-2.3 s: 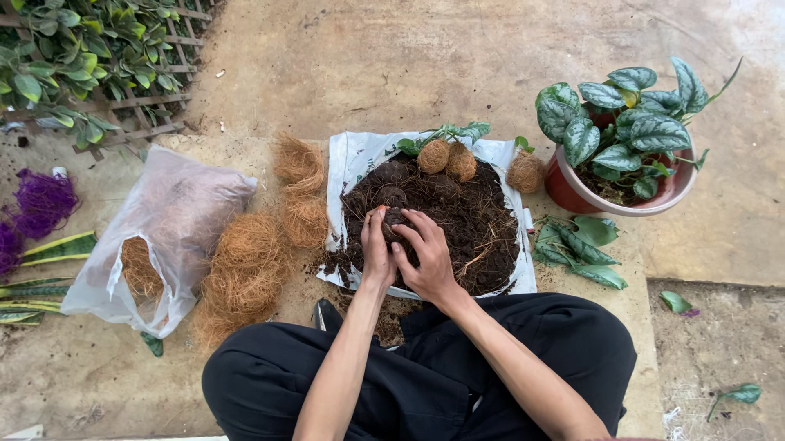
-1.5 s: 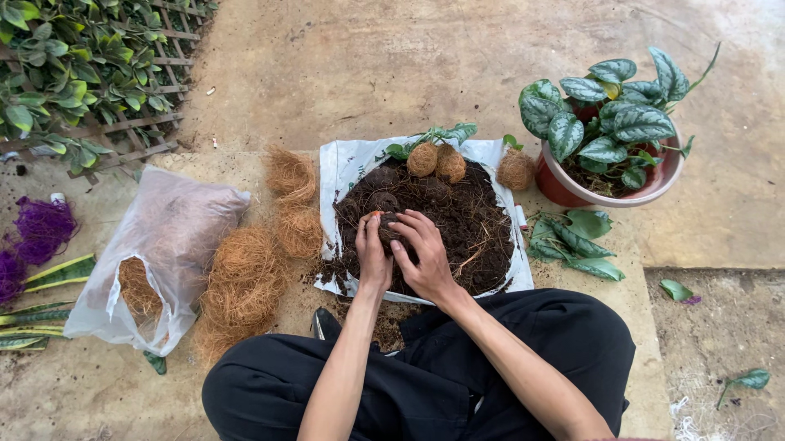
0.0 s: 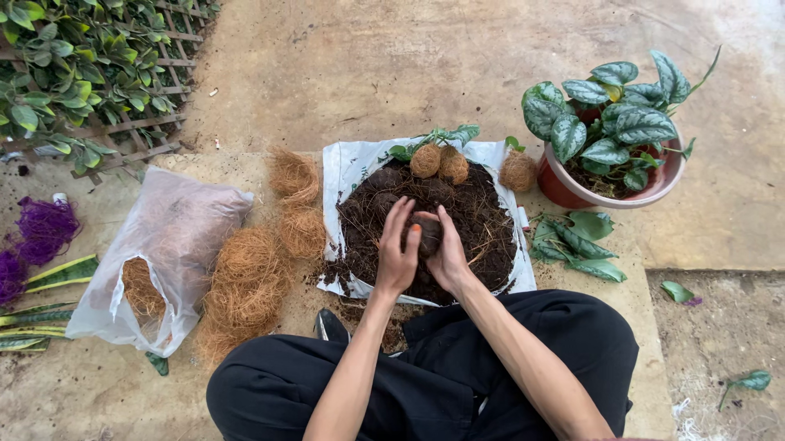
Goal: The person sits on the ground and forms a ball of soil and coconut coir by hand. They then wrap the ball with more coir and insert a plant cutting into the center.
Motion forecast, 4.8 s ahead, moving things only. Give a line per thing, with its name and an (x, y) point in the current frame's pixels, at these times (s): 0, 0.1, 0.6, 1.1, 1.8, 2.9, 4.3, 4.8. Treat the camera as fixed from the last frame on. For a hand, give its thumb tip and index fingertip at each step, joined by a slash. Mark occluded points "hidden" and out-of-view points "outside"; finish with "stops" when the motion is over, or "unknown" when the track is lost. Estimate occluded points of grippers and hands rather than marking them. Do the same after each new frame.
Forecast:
dark soil ball: (426, 235) (420, 231) (390, 236) (407, 249) (393, 243) (403, 240) (403, 242) (421, 240)
left hand: (416, 229)/(409, 203) (403, 221)/(396, 196) (372, 217)/(381, 214) (399, 230)/(419, 226) (377, 221)/(394, 224) (390, 227)/(407, 216) (390, 222)/(414, 220) (382, 224)/(402, 205)
right hand: (443, 213)/(417, 219) (444, 209)/(418, 209) (412, 228)/(409, 215) (402, 235)/(401, 222) (381, 260)/(394, 214) (402, 235)/(405, 209) (405, 227)/(407, 210) (410, 229)/(415, 227)

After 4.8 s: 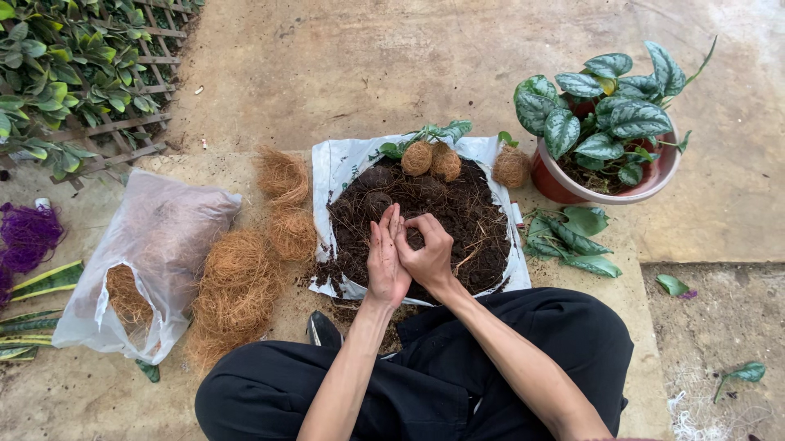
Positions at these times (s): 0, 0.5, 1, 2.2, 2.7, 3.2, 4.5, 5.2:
dark soil ball: (412, 240) (396, 245) (404, 251) stops
left hand: (371, 226)/(392, 204) (372, 217)/(390, 205) (396, 235)/(416, 234) (374, 220)/(397, 208) (383, 225)/(412, 232) (387, 227)/(400, 214) (375, 213)/(388, 199) (392, 230)/(406, 237)
right hand: (401, 229)/(407, 227) (392, 225)/(393, 227) (389, 241)/(400, 216) (388, 236)/(383, 236) (391, 237)/(386, 232) (390, 227)/(408, 208) (394, 227)/(386, 231) (400, 228)/(412, 204)

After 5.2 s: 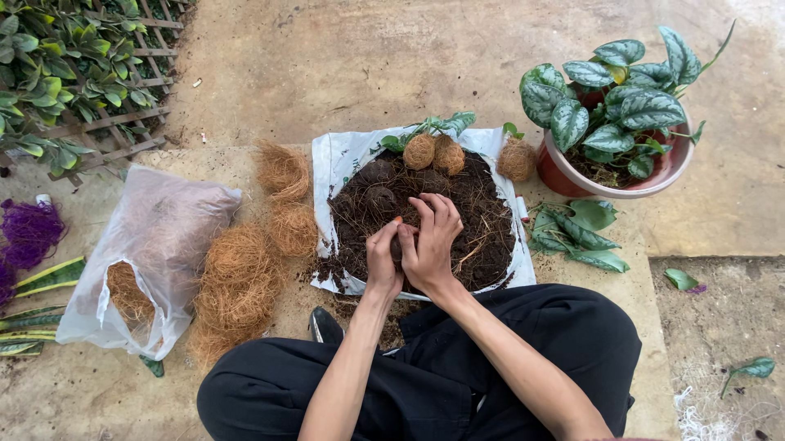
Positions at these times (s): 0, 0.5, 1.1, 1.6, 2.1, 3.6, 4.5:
dark soil ball: (401, 247) (406, 247) (420, 237) (394, 249) (406, 250) (393, 238) (406, 249)
left hand: (394, 226)/(409, 233) (399, 226)/(421, 230) (406, 229)/(412, 210) (387, 219)/(403, 204) (401, 225)/(418, 228) (372, 213)/(398, 215) (397, 226)/(417, 232)
right hand: (402, 224)/(414, 199) (397, 232)/(394, 221) (421, 205)/(417, 208) (395, 229)/(394, 219) (414, 216)/(420, 203) (387, 236)/(391, 218) (399, 226)/(407, 203)

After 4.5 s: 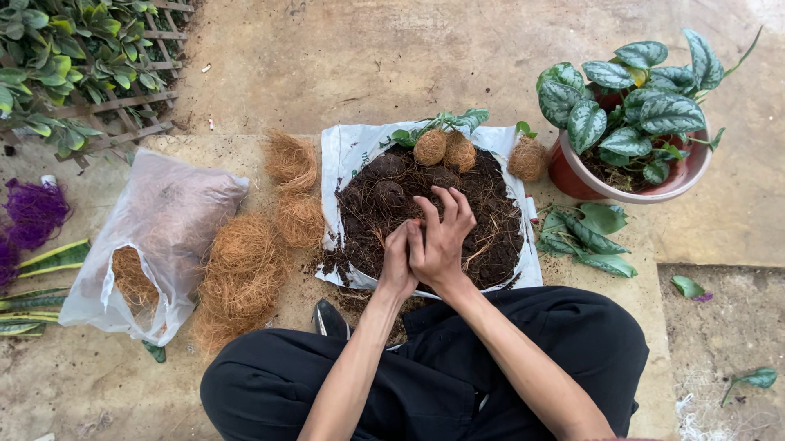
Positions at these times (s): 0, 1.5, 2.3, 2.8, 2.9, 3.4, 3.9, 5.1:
dark soil ball: (416, 245) (420, 241) (417, 243) (413, 222) (426, 209) (412, 233) (412, 247) (405, 240)
left hand: (407, 221)/(426, 228) (410, 221)/(430, 208) (408, 221)/(428, 218) (388, 213)/(406, 194) (411, 221)/(415, 195) (379, 206)/(396, 192) (410, 225)/(421, 229) (393, 214)/(414, 201)
right hand: (411, 221)/(419, 198) (436, 206)/(443, 182) (409, 226)/(411, 211) (409, 214)/(413, 199) (433, 199)/(432, 191) (408, 215)/(404, 210) (404, 229)/(405, 209) (406, 223)/(402, 220)

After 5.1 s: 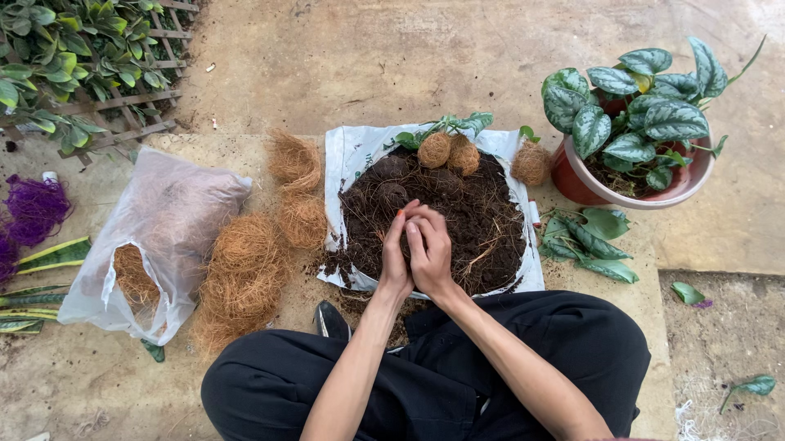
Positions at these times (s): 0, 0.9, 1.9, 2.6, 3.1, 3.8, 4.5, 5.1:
dark soil ball: (410, 243) (417, 247) (434, 235) (425, 241) (417, 249) stops
left hand: (398, 217)/(418, 204) (406, 224)/(427, 220) (408, 221)/(413, 205) (399, 216)/(416, 203) (403, 221)/(421, 215) (391, 220)/(410, 202) (411, 216)/(422, 207) (410, 219)/(427, 232)
right hand: (412, 226)/(407, 223) (407, 228)/(408, 217) (458, 200)/(428, 217) (442, 203)/(416, 227) (425, 218)/(409, 235) (435, 207)/(410, 225) (430, 212)/(435, 202) (441, 210)/(439, 198)

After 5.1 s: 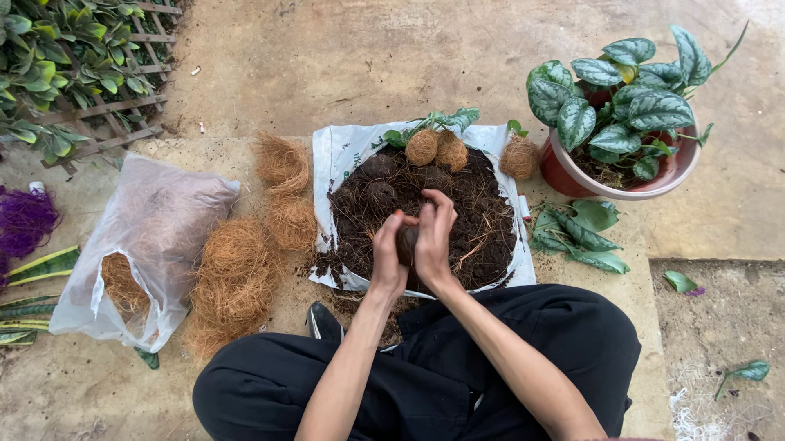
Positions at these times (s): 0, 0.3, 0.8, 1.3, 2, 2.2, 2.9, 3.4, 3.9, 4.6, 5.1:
dark soil ball: (407, 243) (404, 240) (401, 236) (405, 244) (419, 239) (418, 243) (400, 242) (399, 237) (417, 229) (399, 240) (377, 215)
left hand: (398, 217)/(415, 230) (395, 218)/(412, 213) (389, 215)/(408, 211) (394, 219)/(414, 214) (415, 221)/(427, 215) (411, 224)/(424, 226) (390, 220)/(408, 222) (389, 216)/(409, 220) (398, 218)/(390, 194) (383, 210)/(393, 196) (364, 204)/(367, 196)
right hand: (428, 207)/(426, 195) (408, 223)/(405, 209) (408, 210)/(410, 194) (397, 228)/(394, 214) (443, 194)/(418, 188) (440, 197)/(420, 191) (394, 225)/(396, 202) (403, 217)/(405, 195) (425, 200)/(419, 208) (401, 221)/(392, 227) (439, 198)/(434, 188)

